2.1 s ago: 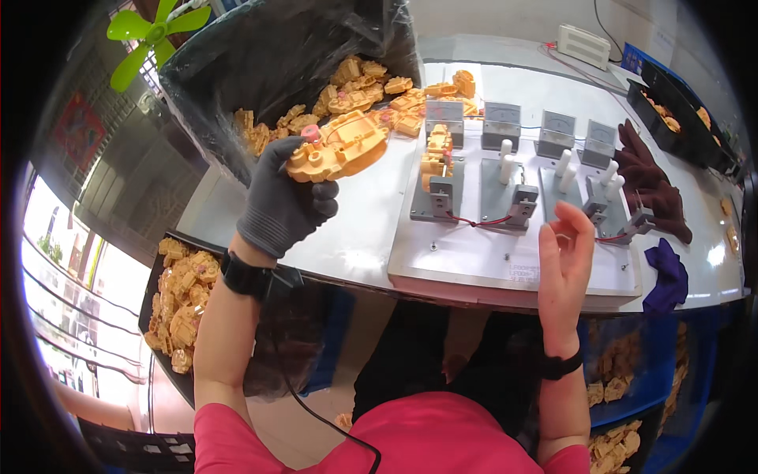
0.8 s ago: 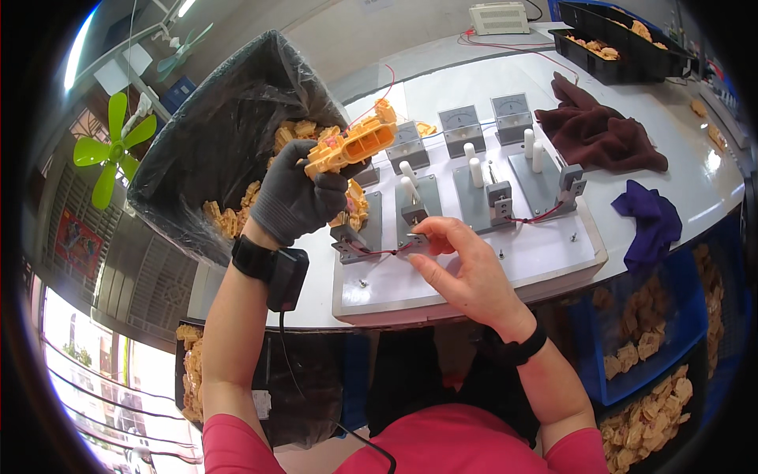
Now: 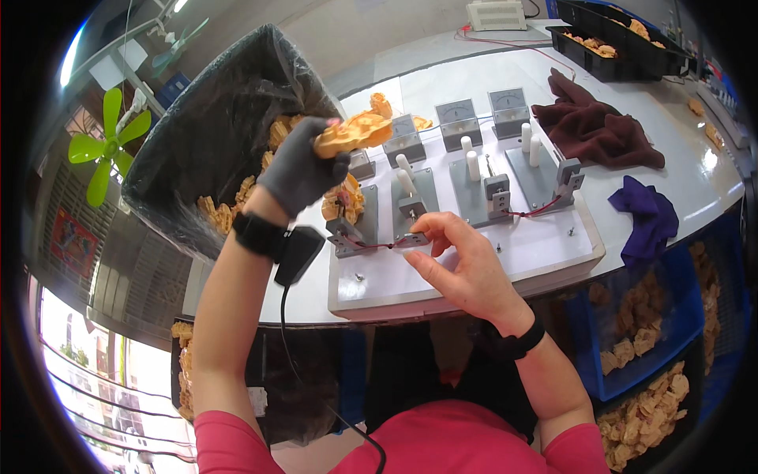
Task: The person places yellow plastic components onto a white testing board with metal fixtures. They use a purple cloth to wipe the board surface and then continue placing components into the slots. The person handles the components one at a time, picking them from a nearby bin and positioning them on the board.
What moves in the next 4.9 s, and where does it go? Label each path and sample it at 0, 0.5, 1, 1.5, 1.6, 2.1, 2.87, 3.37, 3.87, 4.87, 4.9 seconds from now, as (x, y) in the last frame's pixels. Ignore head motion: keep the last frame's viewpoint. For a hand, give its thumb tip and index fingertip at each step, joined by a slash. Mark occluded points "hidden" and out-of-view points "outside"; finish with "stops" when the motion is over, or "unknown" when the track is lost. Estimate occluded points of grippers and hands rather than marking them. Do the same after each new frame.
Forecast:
yellow plastic gearbox component: (354, 134) (394, 163) (403, 178) stops
yellow plastic gearbox component: hidden hidden hidden (285, 207) (285, 207) (285, 207) (298, 206) (261, 226) (294, 199) (338, 156) (347, 150)
left hand: (325, 121)/(350, 129) (384, 172)/(383, 145) (339, 167)/(342, 136) (265, 282)/(261, 276) (271, 283)/(268, 279) (305, 223)/(306, 215) (303, 220)/(289, 197) (260, 220)/(275, 212) (252, 174)/(299, 195) (318, 164)/(346, 142) (331, 170)/(350, 133)

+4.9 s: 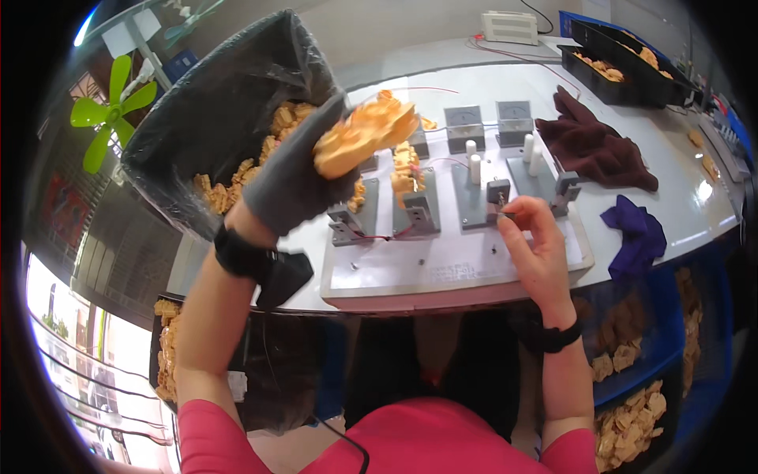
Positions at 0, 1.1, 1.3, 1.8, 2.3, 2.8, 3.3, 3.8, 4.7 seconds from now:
yellow plastic gearbox component: (366, 136) (481, 163) stops
left hand: (350, 153)/(368, 121) (410, 165)/(402, 120) (289, 236)/(285, 205) (335, 277)/(337, 242) stops
right hand: (503, 225)/(507, 207) (520, 214)/(530, 206) (507, 221)/(513, 220) (506, 250)/(507, 244) (512, 248)/(514, 244) (519, 171)/(520, 147) (485, 176)/(490, 136) (535, 256)/(541, 255) (506, 253)/(509, 244)

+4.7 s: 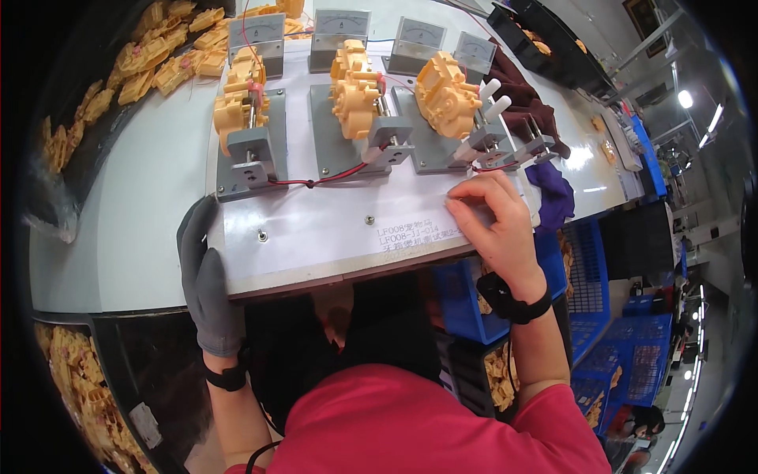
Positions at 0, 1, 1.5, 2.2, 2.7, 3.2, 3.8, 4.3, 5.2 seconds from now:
right hand: (455, 206)/(460, 195) (457, 206)/(461, 196) (443, 205)/(450, 195) (441, 202)/(451, 198) (458, 207)/(463, 198) (456, 214)/(457, 199) (393, 218)/(394, 210) stops

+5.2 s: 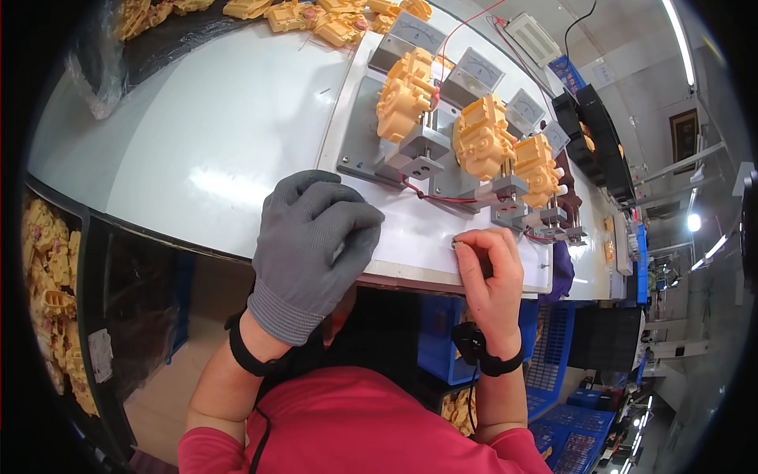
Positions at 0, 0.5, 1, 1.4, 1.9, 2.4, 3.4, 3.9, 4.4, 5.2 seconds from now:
left hand: (365, 228)/(367, 217) (363, 229)/(368, 213) (366, 225)/(366, 213) (362, 222)/(365, 210) (361, 217)/(363, 205) (365, 191)/(358, 161) (428, 108)/(425, 71) (463, 52)/(397, 23) (444, 64)/(408, 44) unknown

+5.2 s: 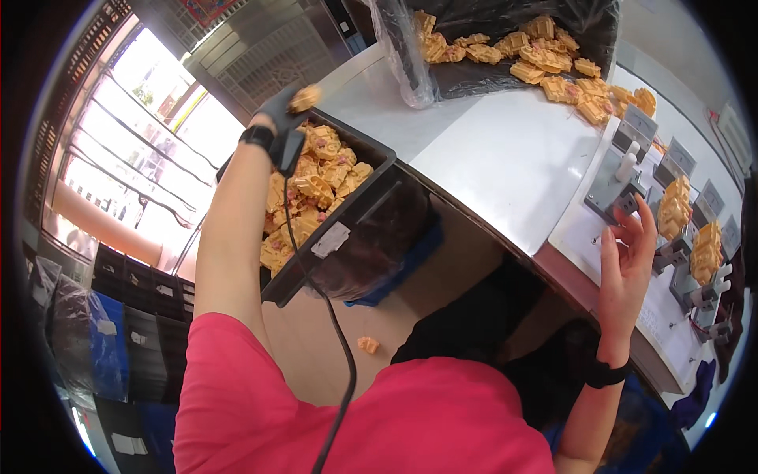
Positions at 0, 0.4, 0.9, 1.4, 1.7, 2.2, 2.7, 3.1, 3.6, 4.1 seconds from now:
left hand: (312, 109)/(310, 92) (362, 85)/(351, 72) (591, 192)/(596, 169) (585, 194)/(590, 174) (574, 194)/(583, 177) (561, 180)/(564, 175) (581, 190)/(584, 176) (583, 191)/(584, 174) (587, 192)/(591, 176) (590, 194)/(593, 175)
right hand: (611, 235)/(637, 199) (626, 266)/(653, 229) (641, 292)/(645, 290) (634, 292)/(641, 291) (634, 292)/(641, 289) (632, 287)/(641, 286) (632, 293)/(640, 293) stops

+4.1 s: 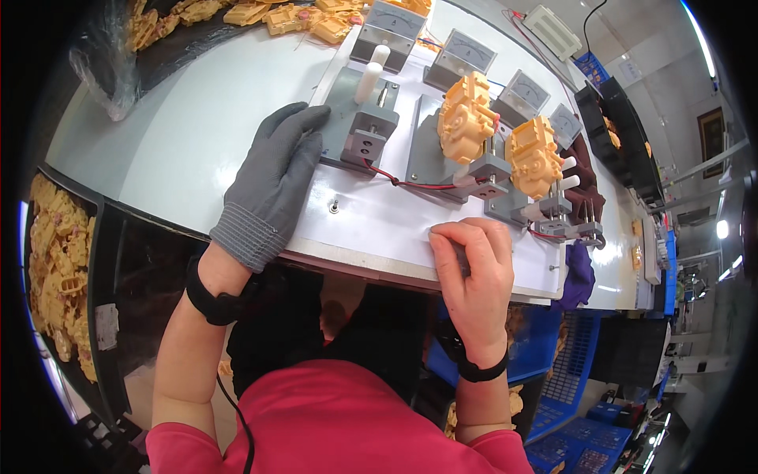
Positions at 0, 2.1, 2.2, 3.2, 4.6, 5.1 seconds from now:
yellow plastic gearbox component: (467, 118) (467, 118) (467, 118) (424, 72) hidden hidden
left hand: (312, 143)/(315, 113) (297, 134)/(300, 112) (297, 134)/(301, 113) (461, 66)/(444, 27) (259, 167)/(267, 130) (265, 204)/(269, 149)
right hand: (433, 241)/(443, 234) (427, 230)/(440, 230) (428, 230)/(441, 230) (426, 215)/(463, 167) (508, 265)/(515, 254) (504, 257)/(508, 254)

